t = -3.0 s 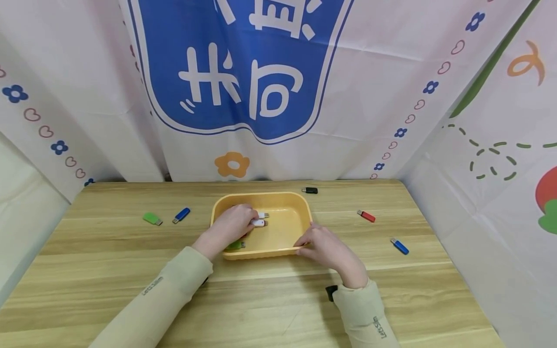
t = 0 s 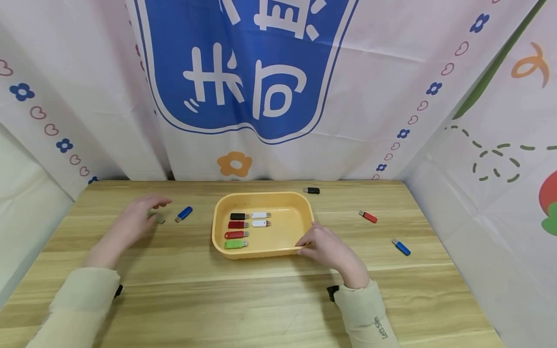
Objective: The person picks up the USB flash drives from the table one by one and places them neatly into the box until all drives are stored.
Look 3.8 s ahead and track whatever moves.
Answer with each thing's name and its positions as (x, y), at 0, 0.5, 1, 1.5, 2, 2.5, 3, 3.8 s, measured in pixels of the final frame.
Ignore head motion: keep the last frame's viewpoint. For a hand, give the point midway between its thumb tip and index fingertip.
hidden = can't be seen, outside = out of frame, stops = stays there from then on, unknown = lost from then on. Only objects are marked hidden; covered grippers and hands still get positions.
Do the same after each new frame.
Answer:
green USB flash drive: (158, 218) (154, 217) (154, 218) (154, 220) (163, 210) (182, 205) (200, 206) (232, 216)
left hand: (159, 207) (150, 214) (147, 217) (146, 219) (156, 209) (174, 205) (191, 207) (223, 218)

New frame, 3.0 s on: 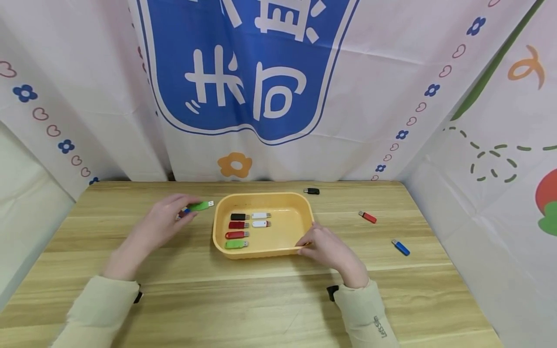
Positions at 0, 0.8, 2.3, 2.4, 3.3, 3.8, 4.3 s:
green USB flash drive: (201, 206) (233, 216) (261, 230) stops
left hand: (192, 207) (224, 218) (253, 232) (253, 233) (252, 234) (252, 234) (245, 226)

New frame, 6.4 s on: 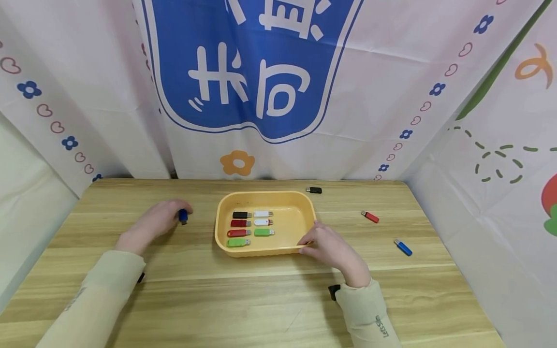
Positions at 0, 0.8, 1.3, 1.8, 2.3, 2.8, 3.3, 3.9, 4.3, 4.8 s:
blue USB flash drive: (183, 217) (185, 218) (191, 210) (201, 201) (218, 205) (232, 216) (244, 226) (258, 234) (263, 235) (264, 239)
left hand: (179, 213) (176, 218) (182, 209) (192, 202) (209, 205) (223, 217) (235, 227) (249, 236) (251, 238) (253, 242)

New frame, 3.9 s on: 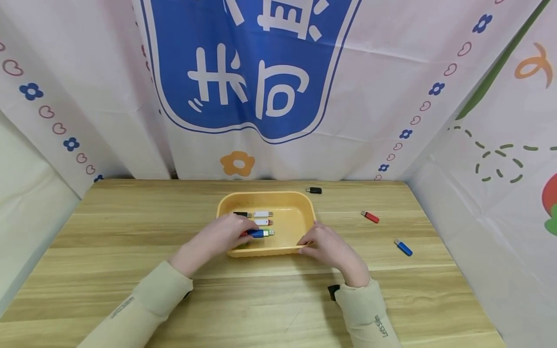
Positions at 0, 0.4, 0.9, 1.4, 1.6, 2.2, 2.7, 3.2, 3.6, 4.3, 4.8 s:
left hand: (248, 236) (251, 238) (252, 242) (254, 243) (254, 242) (255, 243) (254, 243) (252, 238) (246, 222) (218, 206) (214, 211)

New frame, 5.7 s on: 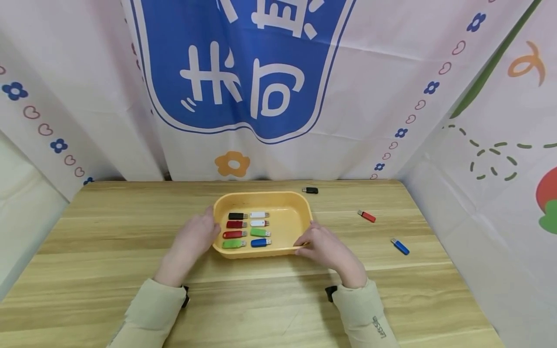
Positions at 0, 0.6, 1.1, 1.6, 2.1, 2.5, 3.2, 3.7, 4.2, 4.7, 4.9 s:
black USB flash drive: (310, 190) (310, 190) (310, 190) (310, 190) (309, 190) (307, 193) (315, 195) (318, 198) (322, 197) (317, 193) (314, 192)
right hand: (288, 250) (287, 248) (300, 217) (309, 199) (303, 191) (297, 192) (308, 196) (310, 198) (314, 198) (310, 194) (307, 192)

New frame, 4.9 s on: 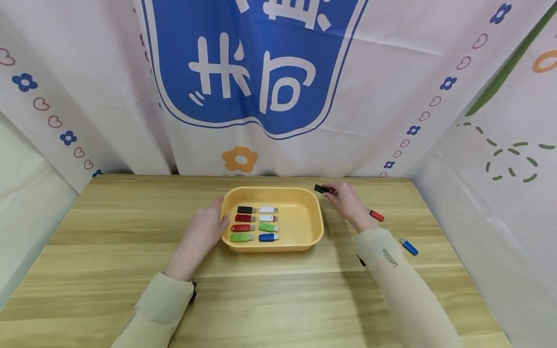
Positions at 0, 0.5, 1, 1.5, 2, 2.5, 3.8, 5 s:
black USB flash drive: (322, 189) (313, 190) (299, 199) (296, 204) (292, 208) stops
right hand: (315, 190) (306, 190) (292, 199) (288, 204) (284, 208) (286, 211) (285, 210) (285, 206)

